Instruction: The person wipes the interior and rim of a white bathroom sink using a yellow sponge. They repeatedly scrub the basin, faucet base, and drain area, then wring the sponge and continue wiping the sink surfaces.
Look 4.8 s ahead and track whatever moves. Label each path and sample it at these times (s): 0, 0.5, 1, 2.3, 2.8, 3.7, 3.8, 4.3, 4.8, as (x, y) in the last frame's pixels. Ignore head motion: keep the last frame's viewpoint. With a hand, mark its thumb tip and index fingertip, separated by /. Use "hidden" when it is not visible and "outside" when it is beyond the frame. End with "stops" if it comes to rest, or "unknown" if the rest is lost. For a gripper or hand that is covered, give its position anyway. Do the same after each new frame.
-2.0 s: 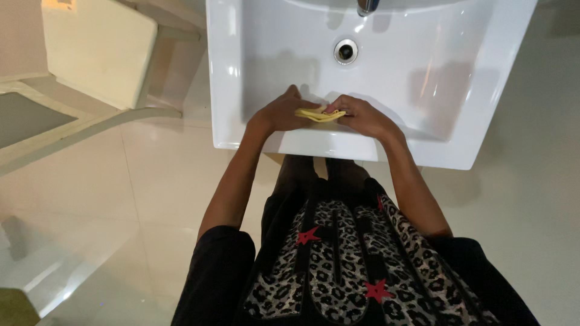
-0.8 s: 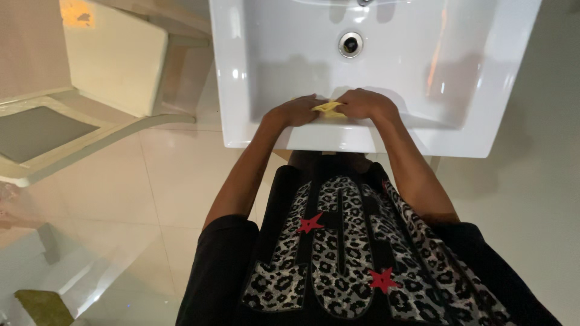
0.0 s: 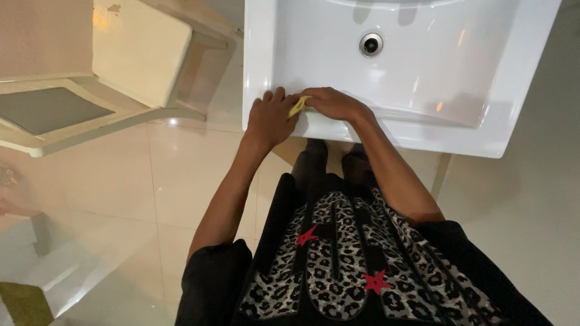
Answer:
yellow cleaning cloth: (297, 107) (307, 95) (348, 97) (434, 115) (404, 105) (446, 108) (452, 109) (416, 124) (328, 117)
left hand: (295, 116)/(295, 98) (311, 97)/(304, 91) (351, 89)/(341, 98) (430, 141)/(467, 121) (424, 109)/(408, 96) (465, 111)/(455, 99) (475, 110)/(464, 82) (427, 113)/(414, 99) (336, 103)/(329, 97)
right hand: (303, 100)/(299, 99) (376, 97)/(373, 84) (497, 111)/(504, 94) (502, 119)/(508, 101) (507, 119)/(511, 106) (507, 116)/(501, 106) (506, 117)/(502, 104) (500, 116)/(496, 104) (416, 103)/(406, 97)

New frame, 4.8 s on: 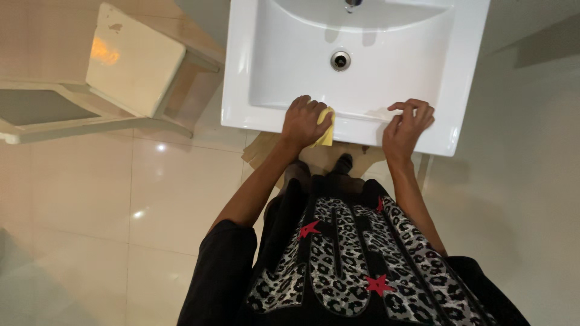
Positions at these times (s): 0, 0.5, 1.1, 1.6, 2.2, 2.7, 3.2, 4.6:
yellow cleaning cloth: (323, 126) (255, 115) (243, 87) (220, 82) (225, 65) (226, 3) (232, 18) (246, 19)
left hand: (330, 114)/(324, 109) (256, 109)/(253, 94) (236, 72)/(221, 63) (226, 89)/(208, 76) (240, 79)/(229, 53) (236, 25)/outside (241, 45)/(248, 23) (260, 44)/(268, 29)
right hand: (399, 118)/(391, 111) (370, 111)/(363, 107) (372, 112)/(364, 109) (368, 113)/(360, 110) (363, 115)/(356, 112) (363, 115)/(357, 115) (368, 111)/(361, 111) (376, 118)/(368, 119)

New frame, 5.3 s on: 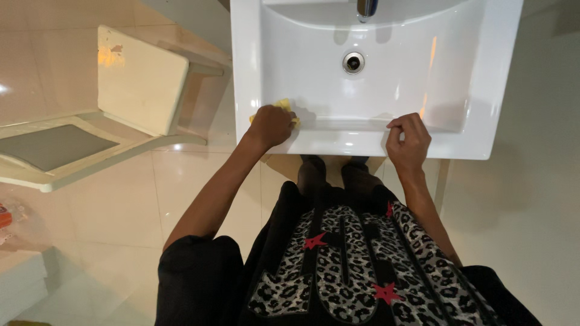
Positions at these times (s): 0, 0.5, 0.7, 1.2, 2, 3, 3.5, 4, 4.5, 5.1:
yellow cleaning cloth: (281, 111) (313, 115) (327, 117) (399, 127) (462, 129) (473, 110) (499, 13) outside outside (492, 4)
left hand: (291, 125)/(290, 121) (313, 119)/(317, 119) (325, 119)/(327, 118) (400, 125)/(411, 121) (464, 157)/(498, 145) (473, 135)/(503, 118) (499, 42)/(534, 12) (499, 12)/outside (494, 28)/outside (479, 37)/outside
right hand: (400, 124)/(392, 126) (391, 128)/(382, 130) (424, 125)/(417, 123) (480, 156)/(474, 144) (494, 153)/(477, 140) (498, 139)/(469, 135) (500, 129)/(481, 130) (501, 124)/(483, 128) (504, 125)/(487, 128) (508, 124)/(489, 128)

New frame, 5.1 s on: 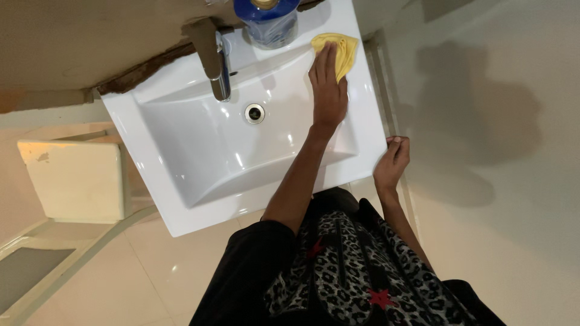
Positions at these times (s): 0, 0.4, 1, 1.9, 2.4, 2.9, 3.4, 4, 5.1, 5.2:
yellow cleaning cloth: (336, 53) (308, 78) (268, 81) (330, 70) (323, 123) (277, 92) (262, 119) (257, 108) (275, 98) (266, 100)
left hand: (341, 78)/(333, 45) (308, 105)/(305, 74) (284, 97)/(265, 76) (330, 86)/(327, 57) (321, 147)/(322, 114) (292, 110)/(275, 81) (273, 137)/(258, 110) (263, 118)/(252, 95) (271, 120)/(274, 95) (258, 119)/(264, 96)

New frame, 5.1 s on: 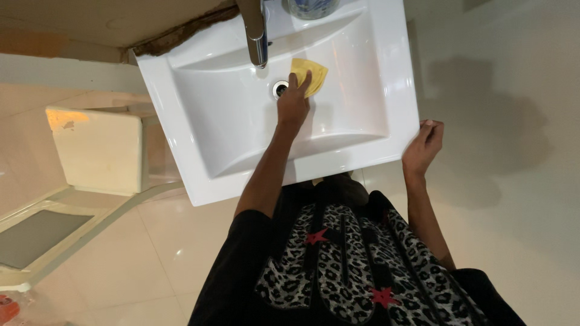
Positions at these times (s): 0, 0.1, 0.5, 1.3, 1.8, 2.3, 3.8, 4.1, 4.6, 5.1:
yellow cleaning cloth: (308, 76) (299, 77) (253, 98) (289, 84) (278, 101) (288, 84) (261, 91) (203, 70) (225, 70) (303, 45)
left hand: (301, 98)/(308, 73) (288, 96)/(297, 73) (248, 117)/(253, 93) (282, 102)/(291, 79) (276, 120)/(278, 96) (290, 101)/(291, 80) (261, 109)/(259, 85) (222, 93)/(199, 64) (244, 84)/(225, 63) (311, 63)/(307, 40)
right hand: (431, 121)/(420, 126) (430, 122)/(420, 127) (433, 118)/(423, 124) (432, 120)/(423, 128) (433, 118)/(423, 125) (437, 120)/(426, 126) (412, 105)/(413, 95) (349, 91)/(344, 77) (322, 83)/(323, 57) (333, 98)/(332, 74)

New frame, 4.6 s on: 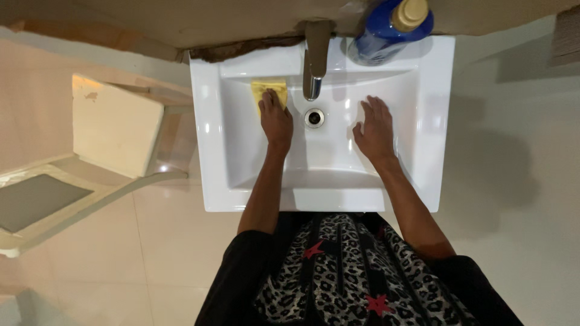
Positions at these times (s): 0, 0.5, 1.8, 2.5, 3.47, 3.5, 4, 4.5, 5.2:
yellow cleaning cloth: (269, 93) (346, 84) (296, 93) (394, 86) (355, 160) (351, 160) (327, 159) (315, 163) (301, 163)
left hand: (284, 109)/(272, 87) (349, 102)/(350, 81) (300, 112)/(299, 86) (382, 110)/(399, 79) (354, 156)/(364, 152) (352, 156)/(361, 152) (332, 165)/(334, 158) (303, 166)/(317, 159) (285, 166)/(295, 157)
right hand: (359, 125)/(365, 101) (367, 140)/(371, 119) (385, 164)/(380, 160) (402, 164)/(396, 157) (364, 160)/(362, 156) (361, 160)/(359, 156) (331, 157)/(331, 154) (323, 169)/(320, 156) (316, 166)/(307, 158)

